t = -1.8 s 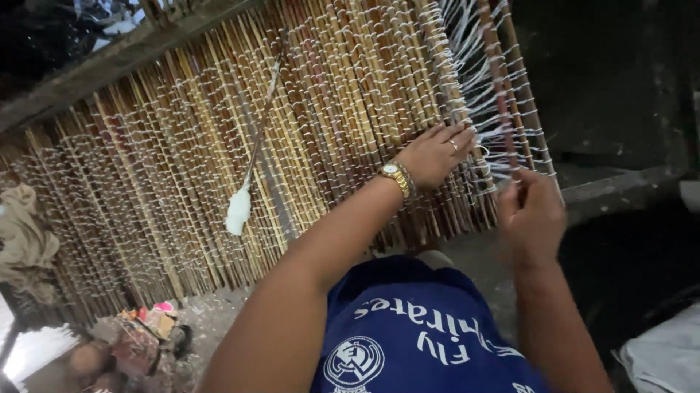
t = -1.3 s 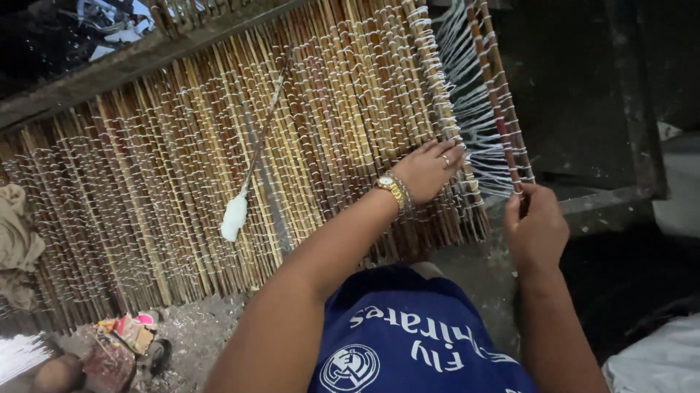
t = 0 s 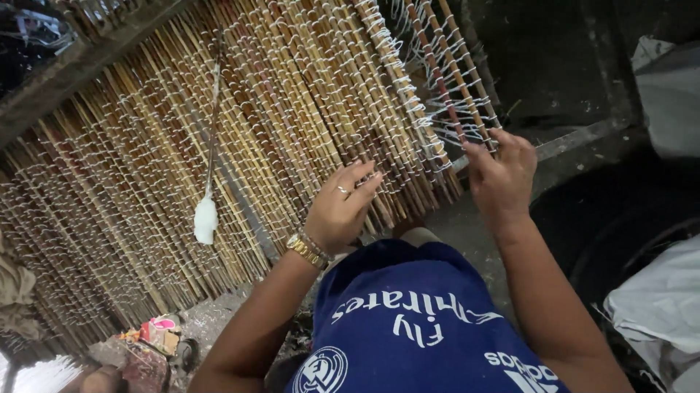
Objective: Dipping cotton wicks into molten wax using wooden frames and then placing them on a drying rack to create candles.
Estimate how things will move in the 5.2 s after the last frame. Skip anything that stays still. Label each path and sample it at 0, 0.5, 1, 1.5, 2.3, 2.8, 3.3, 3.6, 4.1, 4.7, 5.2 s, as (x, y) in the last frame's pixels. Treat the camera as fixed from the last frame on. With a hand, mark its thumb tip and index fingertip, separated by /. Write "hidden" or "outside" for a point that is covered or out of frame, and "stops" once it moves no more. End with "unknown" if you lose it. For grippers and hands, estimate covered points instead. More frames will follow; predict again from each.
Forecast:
three wooden rods with hanging white wicks: (446, 66) (446, 69) (442, 70) (444, 66) (442, 54) (446, 65) (446, 68) (447, 69) (445, 63) (469, 20) outside
thin stick with white wax-coated handle: (212, 136) (212, 136) (212, 136) (212, 136) (212, 136) (212, 136) (212, 136) (212, 136) (212, 136) (212, 136) (145, 170)
left hand: (375, 193)/(384, 176) (363, 210)/(371, 191) (363, 217)/(369, 196) (368, 218)/(374, 197) (364, 224)/(370, 202) (363, 223)/(368, 201) (361, 225)/(366, 203) (359, 226)/(364, 205) (356, 229)/(360, 207) (207, 184)/(194, 170) (171, 189)/(181, 183)
right hand: (471, 155)/(467, 145) (491, 136)/(488, 117) (503, 128)/(488, 105) (480, 120)/(470, 104) (461, 119)/(455, 110) (487, 126)/(471, 106) (494, 130)/(477, 106) (495, 129)/(480, 119) (466, 130)/(464, 117) (487, 108)/(497, 99) outside

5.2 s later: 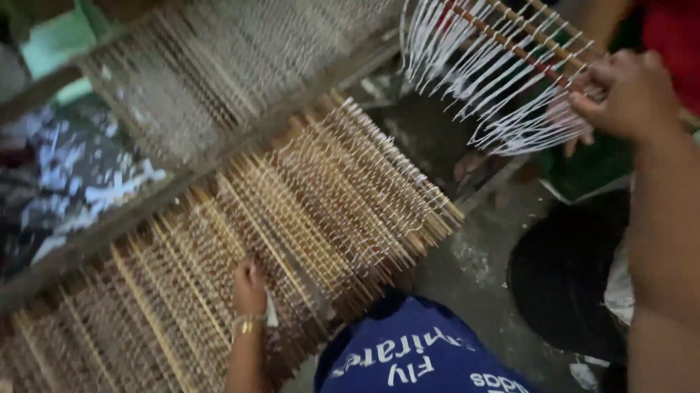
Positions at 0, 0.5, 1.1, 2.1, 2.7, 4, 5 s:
three wooden rods with hanging white wicks: (520, 46) (605, 101) outside outside outside outside outside
thin stick with white wax-coated handle: (245, 242) (193, 127) outside outside outside outside outside
left hand: (252, 267)/(256, 265) (287, 220)/(309, 195) outside outside outside outside outside
right hand: (572, 99)/(581, 89) outside outside outside outside outside outside

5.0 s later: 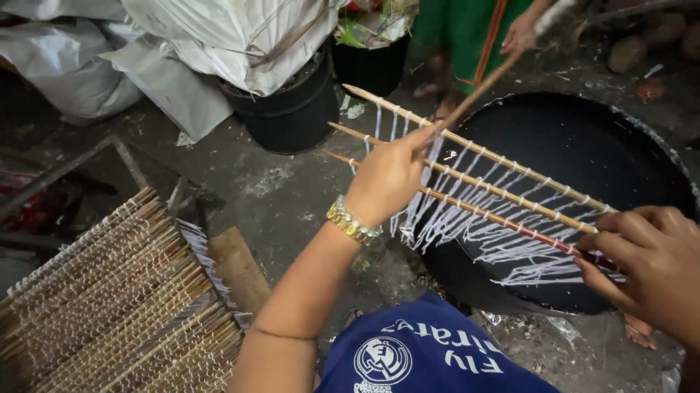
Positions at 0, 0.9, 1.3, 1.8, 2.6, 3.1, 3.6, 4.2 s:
three wooden rods with hanging white wicks: (481, 188) (520, 195) (538, 200) (556, 209) (573, 203) (583, 201) (599, 196) (604, 199)
thin stick with white wax-coated handle: (476, 96) (469, 71) (521, 83) (559, 97) (601, 106) (664, 121) outside outside
left hand: (413, 159)/(442, 124) (429, 132)/(450, 109) (459, 145)/(480, 118) (486, 152)/(506, 127) (543, 161)/(569, 143) (563, 172)/(597, 141) (578, 198)/(611, 174) (585, 186)/(605, 189)
right hand: (579, 263)/(584, 250) (628, 283)/(632, 269) (657, 301)/(660, 285) (672, 310)/(678, 296) (692, 314)/outside outside outside outside

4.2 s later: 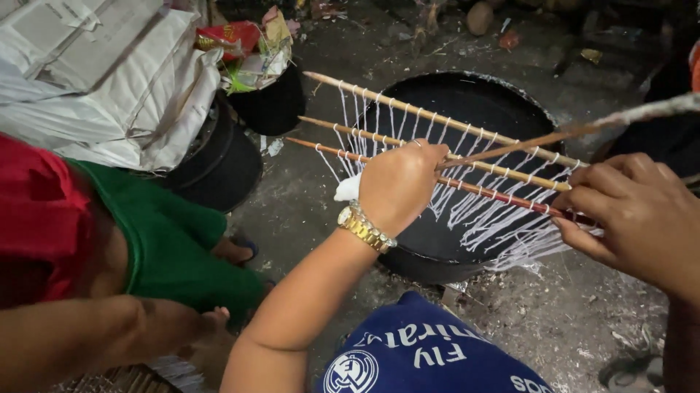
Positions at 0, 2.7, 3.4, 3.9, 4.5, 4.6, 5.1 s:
three wooden rods with hanging white wicks: (454, 162) (491, 148) (462, 118) (450, 117) (449, 103) (451, 99) (438, 86)
thin stick with white wax-coated handle: (530, 144) (477, 103) (561, 116) (460, 87) (477, 87) (464, 87) (488, 96)
left hand: (426, 161)/(441, 157) (395, 130)/(402, 136) (465, 182)/(500, 144) (403, 159)/(427, 121) (434, 149)/(437, 155) (428, 150)/(431, 157) (450, 148)/(450, 145)
right hand: (555, 222)/(567, 208) (619, 218)/(618, 201) (567, 194)/(578, 185) (560, 193)/(564, 177) (571, 182)/(576, 165) (570, 177)/(574, 163) (571, 164)/(572, 156)

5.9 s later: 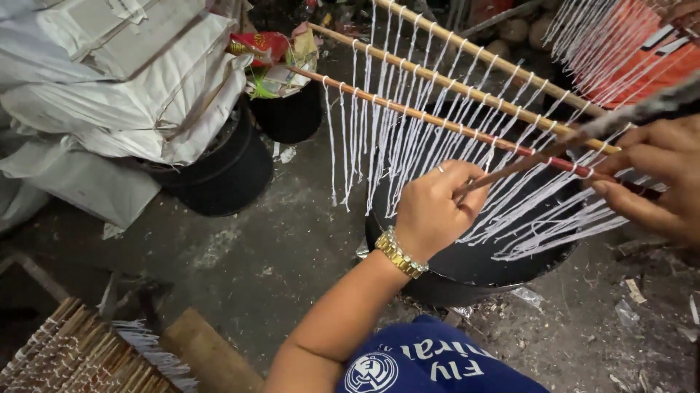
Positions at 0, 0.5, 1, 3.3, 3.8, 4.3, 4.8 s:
three wooden rods with hanging white wicks: (470, 96) (466, 103) (463, 95) (510, 70) (505, 76) (508, 81) (494, 140)
thin stick with white wax-coated handle: (547, 153) (600, 167) (600, 256) (490, 106) (477, 84) (474, 114) (314, 87)
left hand: (474, 184)/(479, 178) (518, 212)/(545, 179) (517, 218)/(548, 194) (443, 177)/(443, 173) (443, 140)/(436, 129) (429, 173)/(431, 168) (353, 95)/(366, 100)
right hand: (599, 188)/(600, 174) (575, 187)/(574, 172) (574, 181)/(579, 170) (639, 146)/(644, 144) (634, 154)/(649, 152) (631, 153)/(638, 152) (614, 202)/(615, 196)

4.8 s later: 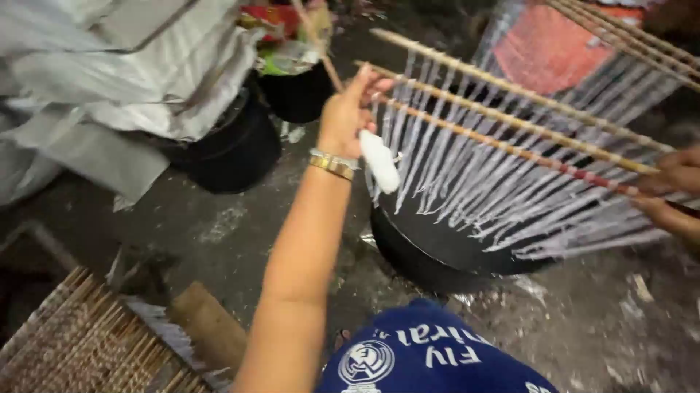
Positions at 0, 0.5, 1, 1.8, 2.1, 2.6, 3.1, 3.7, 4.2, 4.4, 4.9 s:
three wooden rods with hanging white wicks: (514, 126) (517, 142) (522, 125) (465, 210) (451, 223) (476, 167) (476, 155) (473, 157) stops
thin stick with white wax-coated handle: (326, 60) (340, 52) (296, 90) (318, 341) (326, 340) (332, 280) (429, 244) (438, 237) (447, 238) (450, 235) (441, 232)
left hand: (367, 70)/(381, 77) (384, 71)/(394, 66) (344, 118)/(351, 119) (331, 368)/(332, 369) (337, 354)/(338, 367) (335, 299)/(344, 300) (415, 268)/(410, 254) (424, 261)/(418, 249) (435, 257)/(430, 245) (437, 256)/(431, 245) (428, 258)/(424, 248)
right hand: (638, 198)/(639, 192) (622, 235)/(618, 224) (631, 197)/(632, 185) (520, 255)/(515, 253) (500, 270)/(496, 262) (536, 211)/(539, 204) (537, 196)/(542, 189) (532, 200)/(538, 192) (530, 201)/(535, 194) (530, 201)/(534, 195) (526, 203)/(530, 197)

